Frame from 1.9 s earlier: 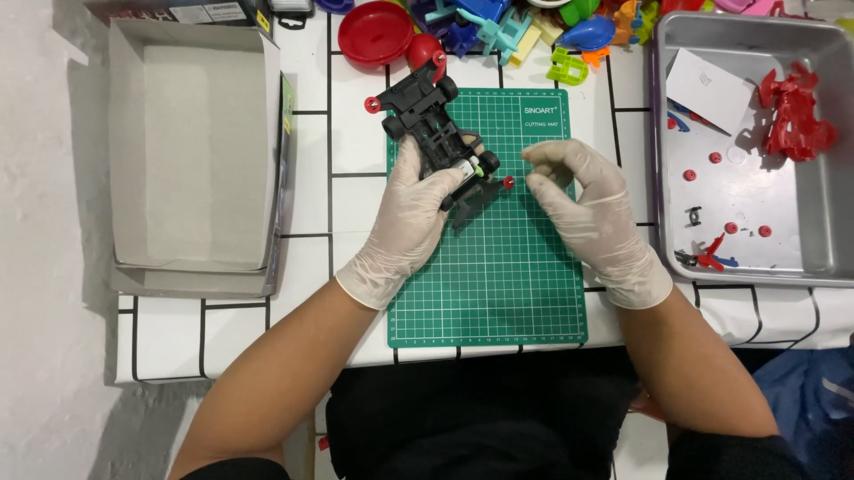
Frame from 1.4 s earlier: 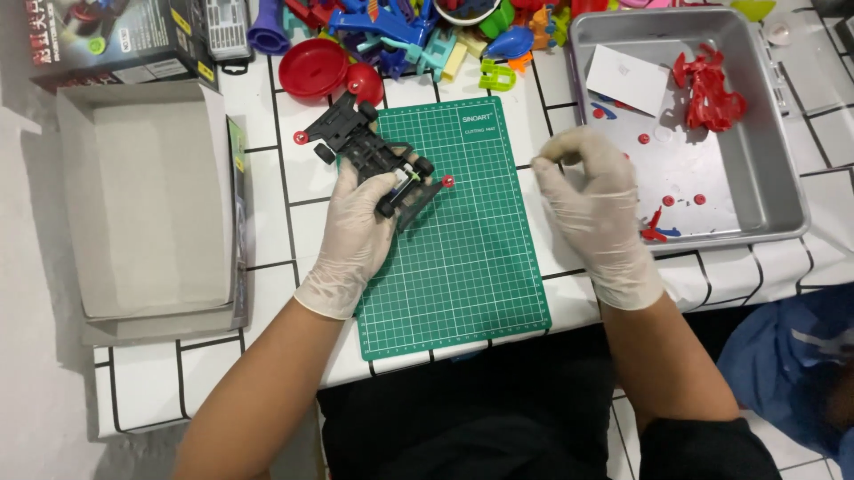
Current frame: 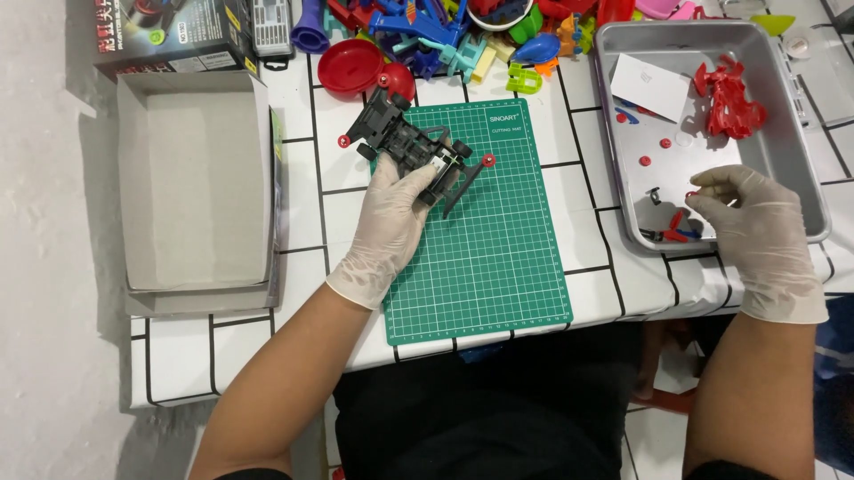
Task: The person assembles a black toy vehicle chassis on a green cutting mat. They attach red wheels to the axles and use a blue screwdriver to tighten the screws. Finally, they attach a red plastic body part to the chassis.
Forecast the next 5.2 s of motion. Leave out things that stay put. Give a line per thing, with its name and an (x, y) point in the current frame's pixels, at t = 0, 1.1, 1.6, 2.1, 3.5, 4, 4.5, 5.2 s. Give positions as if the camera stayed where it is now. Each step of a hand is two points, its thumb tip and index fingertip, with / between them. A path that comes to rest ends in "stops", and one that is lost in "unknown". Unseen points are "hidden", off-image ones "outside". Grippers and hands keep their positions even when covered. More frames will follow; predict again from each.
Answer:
black toy car chassis: (412, 147) (412, 141) (403, 140) (406, 139) (401, 138) (397, 136) (399, 137) (407, 139)
small red roller wheel: (691, 197) hidden (668, 196) stops
small red roller wheel: (645, 160) (643, 148) (468, 208) (467, 201) (457, 196) (453, 191) (456, 192) (462, 199)
left hand: (434, 165)/(423, 130) (438, 160)/(433, 151) (437, 153)/(423, 152) (441, 154)/(429, 149) (436, 152)/(423, 145) (428, 147)/(415, 141) (432, 148)/(419, 141) (442, 155)/(428, 151)
right hand: (690, 199)/(693, 185) (644, 154)/(644, 140) (463, 218)/(455, 195) (468, 210)/(465, 193) (458, 211)/(464, 191) (458, 212)/(470, 184) (459, 211)/(467, 180) (458, 208)/(461, 189)

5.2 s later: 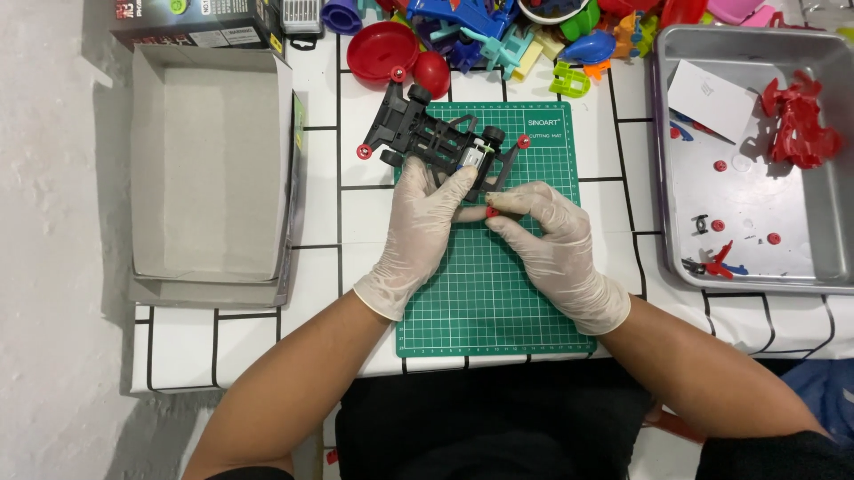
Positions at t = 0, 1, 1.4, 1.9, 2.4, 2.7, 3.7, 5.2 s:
small red roller wheel: (491, 211) (725, 206) stops
small red roller wheel: (773, 239) (773, 239) (777, 234) (706, 207) (506, 201) (488, 209) stops
left hand: (475, 163)/(460, 155) (458, 157)/(447, 132) (455, 156)/(444, 135) (457, 161)/(446, 139) (465, 156)/(446, 146) (466, 158)/(450, 155) (466, 157)/(451, 149) (454, 159)/(441, 140)
right hand: (486, 221)/(492, 200) (768, 198)/(760, 181) (776, 241)/(776, 239) (693, 219)/(705, 186) (504, 209)/(502, 185) (490, 214)/(484, 193) (484, 209)/(481, 194) (794, 232)/(795, 218)

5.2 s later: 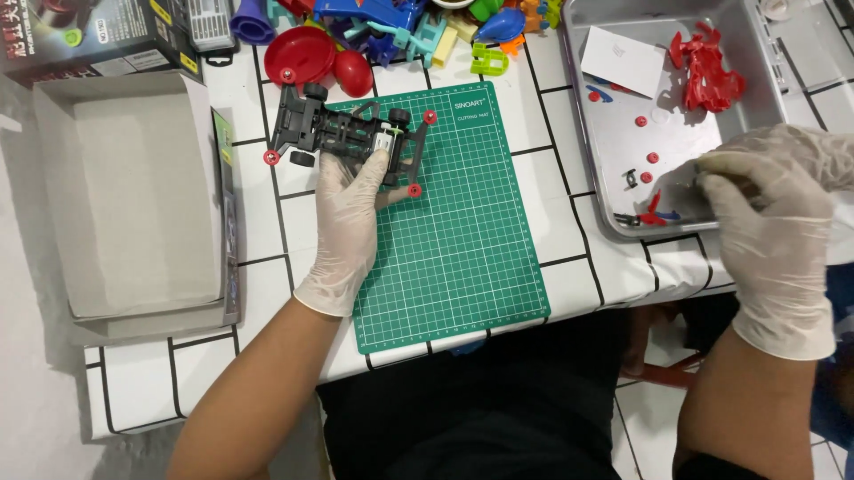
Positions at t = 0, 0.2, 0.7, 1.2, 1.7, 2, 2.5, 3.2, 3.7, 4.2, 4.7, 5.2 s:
black toy car chassis: (350, 136) (349, 136) (351, 135) (350, 137) (355, 139) (365, 137) (368, 136) (371, 136) (370, 135) (375, 136) (376, 136) (361, 133)
small red roller wheel: (415, 191) (414, 190) (415, 191) (415, 194) (421, 194) (430, 194) (428, 198) (425, 200) (426, 201) (428, 202) (430, 202) (419, 195)
tiny metal screw: hidden hidden (689, 183) (661, 173) (475, 185) (435, 192) (432, 196) (428, 198) (431, 199) (432, 200) (433, 200) hidden
left hand: (380, 152)/(367, 136) (382, 153)/(365, 131) (383, 151)/(363, 120) (382, 153)/(365, 125) (386, 150)/(378, 148) (399, 159)/(380, 132) (403, 160)/(385, 134) (405, 161)/(379, 130) (404, 160)/(379, 127) (406, 163)/(380, 131) (407, 162)/(381, 129) (397, 159)/(370, 126)
right hand: (707, 172)/(706, 158) (713, 185)/(710, 172) (697, 191)/(691, 189) (671, 172)/(666, 173) (485, 181)/(479, 177) (437, 188)/(438, 185) (434, 191)/(434, 187) (429, 197)/(431, 190) (435, 192)/(429, 190) (434, 196)/(433, 193) (434, 201)/(433, 192) (443, 200)/(445, 195)

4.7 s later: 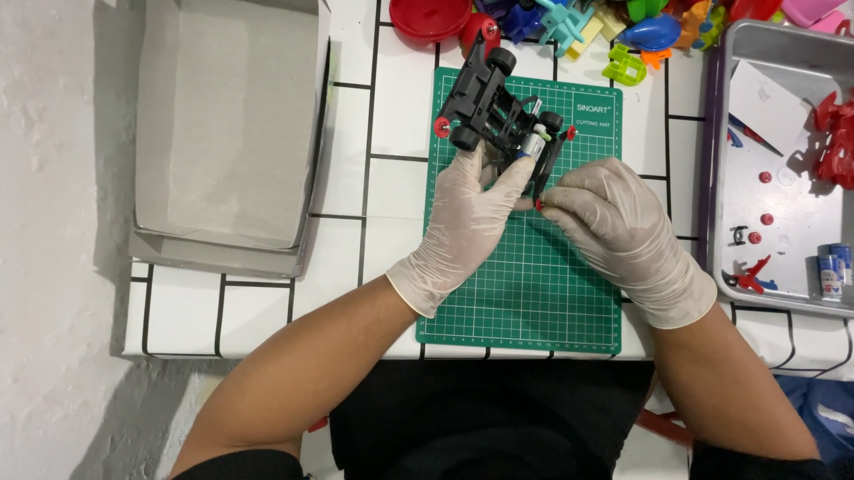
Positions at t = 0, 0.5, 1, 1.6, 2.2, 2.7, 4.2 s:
black toy car chassis: (504, 117) (492, 110) (474, 101) (477, 101) (492, 112) stops
small red roller wheel: (539, 204) (533, 194) (525, 179) (527, 182) (537, 196) stops
tiny metal screw: (543, 203) hidden hidden (516, 234) (546, 195) stops
left hand: (531, 155)/(510, 111) (524, 150)/(502, 105) (506, 137)/(483, 100) (513, 137)/(490, 103) (521, 149)/(500, 111) (527, 149)/(503, 109) (534, 153)/(506, 109)
right hand: (544, 205)/(546, 195) (556, 206)/(561, 201) (512, 236)/(509, 227) (514, 235)/(514, 224) (548, 194)/(550, 189) (542, 196)/(547, 189) (536, 197)/(547, 196)

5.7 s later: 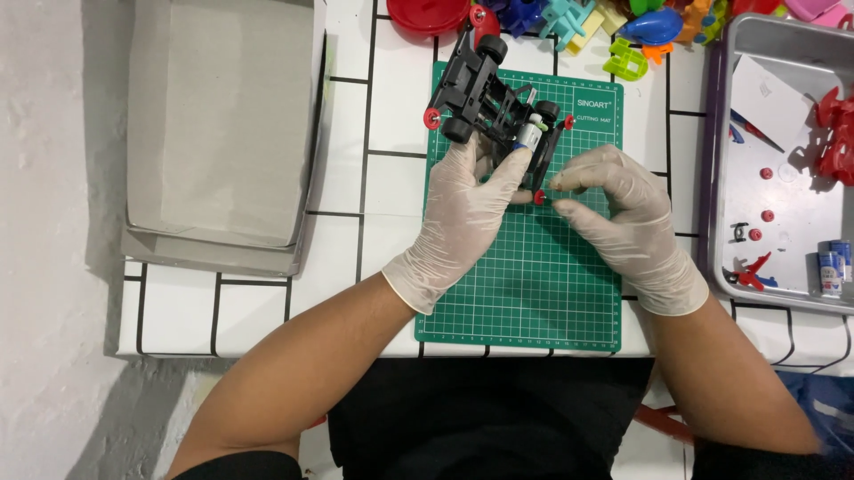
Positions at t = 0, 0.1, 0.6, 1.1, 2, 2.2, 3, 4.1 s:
black toy car chassis: (499, 109) (499, 109) (503, 112) (494, 109) (496, 108) (496, 108) (513, 118) (513, 124)
left hand: (537, 150)/(514, 106) (534, 151)/(509, 107) (537, 151)/(512, 105) (529, 149)/(505, 110) (536, 149)/(509, 107) (531, 149)/(506, 110) (548, 158)/(533, 120) (549, 152)/(537, 133)
right hand: (550, 198)/(557, 186) (545, 198)/(552, 192) (534, 199)/(544, 199) (536, 186)/(541, 189) (541, 190)/(545, 191) (539, 188)/(544, 191) (592, 148)/(600, 133) (635, 144)/(684, 87)

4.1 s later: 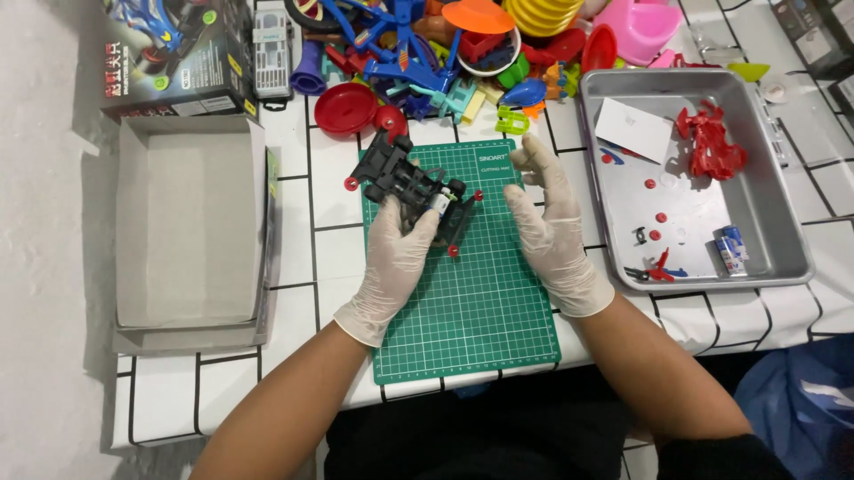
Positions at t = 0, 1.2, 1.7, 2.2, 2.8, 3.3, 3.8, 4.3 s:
black toy car chassis: (412, 188) (415, 184) (405, 186) (409, 186) (419, 182) (409, 179) (437, 167) (418, 165)
small red roller wheel: (452, 251) (448, 244) (439, 248) (444, 248) (448, 248) (439, 249) (439, 253) (431, 241)
blue screwdriver: hidden hidden hidden hidden hidden outside (660, 251) (532, 141)
left hand: (444, 203)/(434, 191) (435, 201)/(429, 176) (423, 206)/(416, 179) (426, 209)/(418, 179) (434, 208)/(431, 179) (423, 202)/(419, 171) (447, 191)/(459, 160) (434, 191)/(443, 165)
right hand: (506, 185)/(527, 139) outside (790, 218)/(801, 186) (796, 215)/(791, 185) outside outside (676, 248)/(618, 220) (539, 159)/(517, 97)

